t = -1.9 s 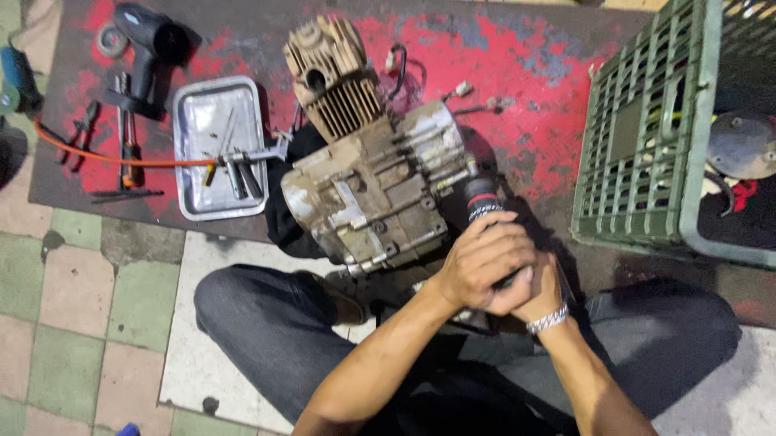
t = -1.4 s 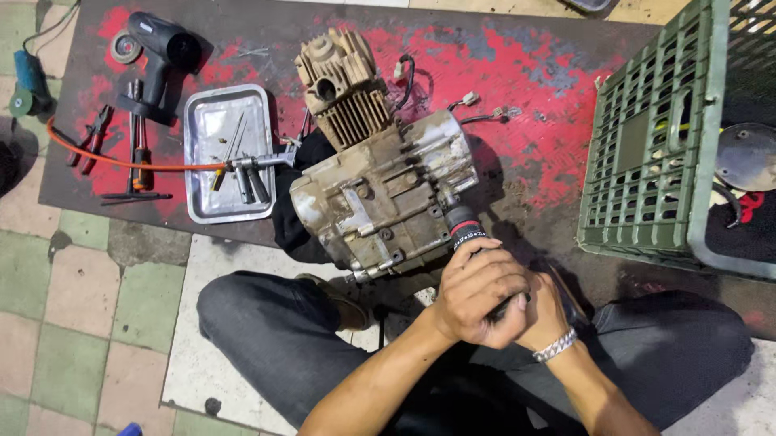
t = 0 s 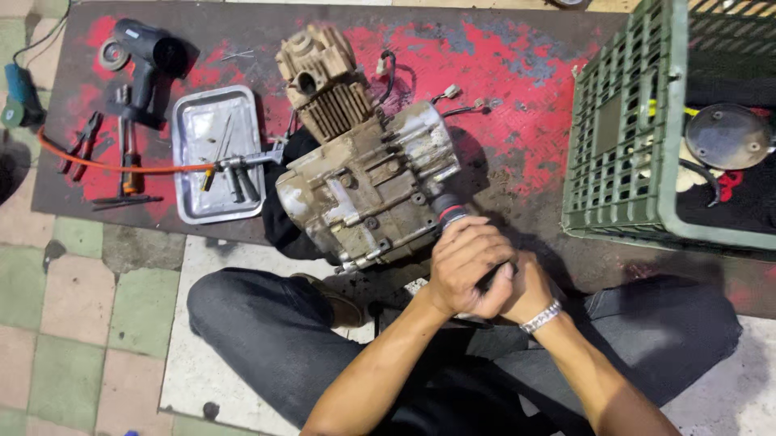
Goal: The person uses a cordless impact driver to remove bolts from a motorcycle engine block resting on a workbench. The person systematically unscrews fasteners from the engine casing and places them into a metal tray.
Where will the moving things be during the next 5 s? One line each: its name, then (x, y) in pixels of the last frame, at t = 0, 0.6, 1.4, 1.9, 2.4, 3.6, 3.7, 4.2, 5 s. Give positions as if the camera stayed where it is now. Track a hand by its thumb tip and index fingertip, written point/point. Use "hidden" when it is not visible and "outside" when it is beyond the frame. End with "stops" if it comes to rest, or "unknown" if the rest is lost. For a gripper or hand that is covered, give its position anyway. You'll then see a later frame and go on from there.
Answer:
grey cordless drill with red collar: (473, 248) (476, 255) (469, 310) (454, 310) (407, 340) (416, 390) (416, 386) (429, 395) (509, 366)
metal air blow gun with orange hose: (255, 159) (255, 159) (255, 159) (262, 166) (236, 165) (238, 169) (249, 157) (234, 224) (247, 308)
left hand: (507, 264)/(509, 256) (510, 274)/(510, 270) (481, 347)/(483, 319) (282, 198)/(268, 175) (259, 163)/(238, 125) (281, 160)/(260, 152) (296, 149)/(270, 141) (284, 212)/(260, 197) (294, 292)/(289, 280)
right hand: (484, 278)/(494, 270) (487, 285)/(492, 273) (480, 331)/(481, 310) (442, 326)/(450, 305) (382, 351)/(395, 336) (387, 416)/(395, 417) (387, 415)/(396, 414) (396, 420)/(402, 415) (458, 359)/(475, 352)

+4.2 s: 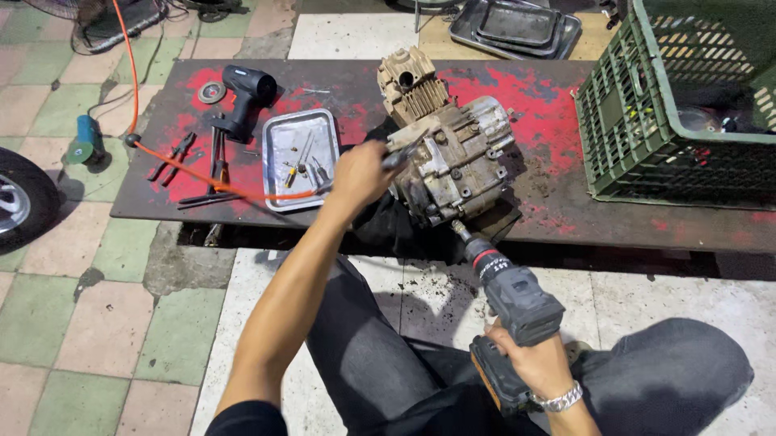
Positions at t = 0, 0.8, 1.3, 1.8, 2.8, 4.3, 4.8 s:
grey cordless drill with red collar: (517, 299) (573, 269) (576, 273) (556, 279) (536, 283) (434, 228) (420, 215)
metal air blow gun with orange hose: (370, 171) (368, 236) (355, 252) (378, 251) (350, 220) (267, 169) (267, 169)
left hand: (406, 164)/(383, 161) (391, 242)/(386, 234) (377, 250)/(376, 245) (400, 256)/(397, 245) (375, 211)/(369, 203) (415, 226)/(428, 197) (423, 215)/(424, 197)
right hand: (489, 330)/(493, 327) (531, 277)/(544, 269) (531, 282)/(545, 273) (511, 290)/(525, 279) (496, 300)/(507, 287) (428, 253)/(439, 236) (417, 247)/(423, 228)

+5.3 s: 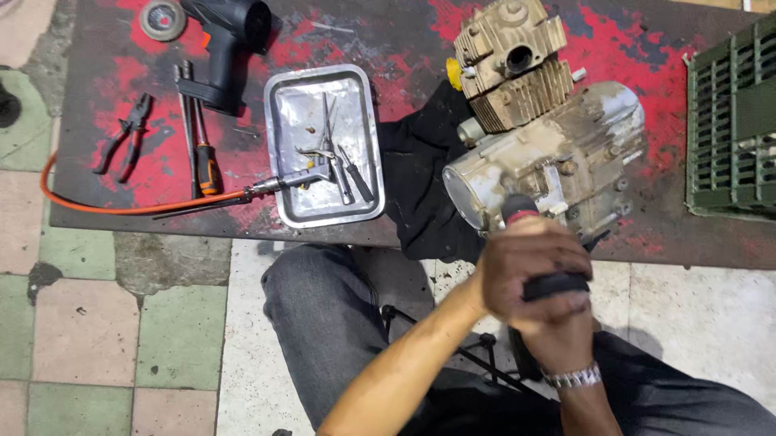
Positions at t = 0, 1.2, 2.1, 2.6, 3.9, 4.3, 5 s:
grey cordless drill with red collar: (540, 260) (529, 252) (562, 276) (576, 281) (632, 270) (654, 238) (677, 217)
left hand: (578, 298)/(579, 272) (574, 275)/(571, 254) (609, 325)/(605, 298) (622, 320)/(627, 293) (711, 308)/(686, 283) (754, 242)/(714, 232) outside/(740, 200)
right hand: (513, 299)/(527, 272) (514, 276)/(523, 255) (544, 294)/(548, 270) (551, 320)/(571, 280) (608, 296)/(636, 257) (679, 234)/(654, 215) (693, 218)/(667, 205)

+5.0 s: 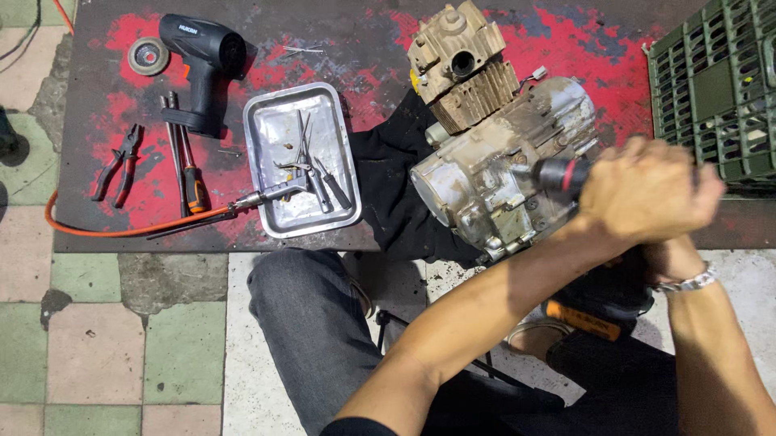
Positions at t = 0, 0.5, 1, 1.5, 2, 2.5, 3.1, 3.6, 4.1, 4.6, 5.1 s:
grey cordless drill with red collar: (618, 194) (587, 198) (564, 203) (509, 265) (496, 289) (475, 283) (449, 278) (461, 273) (461, 264) (446, 257) (452, 255)
left hand: (708, 169)/(667, 171) (662, 176)/(637, 176) (633, 190)/(610, 182) (555, 304)/(555, 272) (525, 335)/(523, 308) (512, 316)/(505, 307) (469, 308)/(467, 295) (486, 297)/(478, 281) (482, 287)/(480, 276) (471, 284)/(467, 274) (475, 281)/(474, 270)
right hand: (637, 193)/(615, 184) (600, 212)/(587, 199) (572, 221)/(561, 212) (504, 293)/(510, 274) (482, 307)/(495, 290) (464, 305)/(474, 286) (457, 308)/(470, 267) (455, 299)/(469, 270) (458, 290)/(466, 257) (448, 286)/(458, 263) (452, 281)/(459, 257)

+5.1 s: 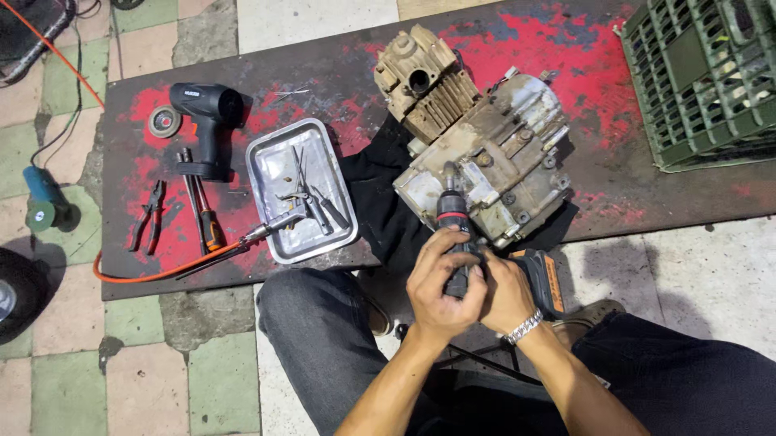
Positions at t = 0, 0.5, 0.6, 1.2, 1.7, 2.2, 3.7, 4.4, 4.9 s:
grey cordless drill with red collar: (457, 249) (467, 254) (466, 259) (432, 265) (437, 251) (473, 291) (441, 299) (439, 284) (415, 261)
left hand: (476, 268)/(472, 257) (484, 274)/(479, 265) (485, 279)/(480, 270) (446, 280)/(443, 270) (450, 261)/(450, 254) (494, 311)/(491, 304) (455, 308)/(453, 300) (451, 295)/(450, 286) (429, 256)/(430, 250)
right hand: (467, 277)/(472, 253) (470, 286)/(474, 257) (469, 292)/(472, 258) (424, 299)/(436, 282) (416, 291)/(428, 276) (459, 328)/(475, 322) (445, 322)/(451, 303) (441, 307)/(447, 293) (396, 307)/(404, 275)

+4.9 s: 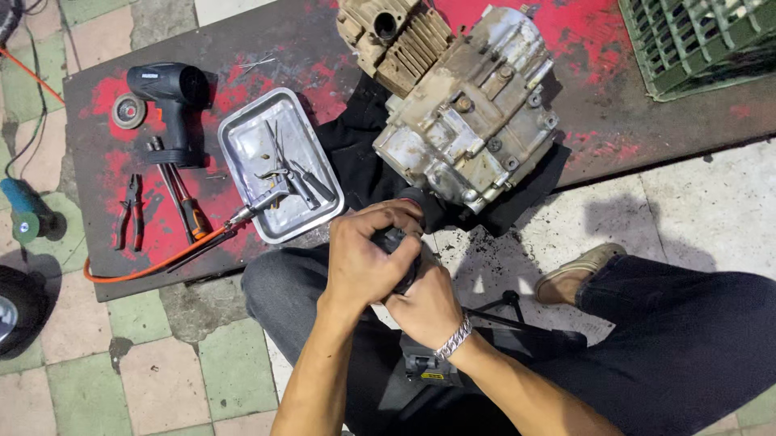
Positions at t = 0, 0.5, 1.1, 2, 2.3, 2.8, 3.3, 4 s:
grey cordless drill with red collar: (400, 240) (423, 256) (422, 218) (454, 203) (453, 194) (475, 210) (466, 204) (473, 197)
left hand: (412, 234)/(413, 227) (438, 265)/(435, 256) (439, 222)/(435, 215) (471, 208)/(469, 197) (462, 204)/(461, 193) (490, 226)/(489, 218) (487, 220)/(485, 209) (499, 213)/(498, 204)
right hand: (386, 289)/(391, 255) (417, 303)/(424, 280) (418, 258)/(427, 241) (445, 238)/(456, 214) (442, 230)/(457, 207) (463, 243)/(477, 217) (453, 244)/(463, 215) (458, 241)/(474, 206)

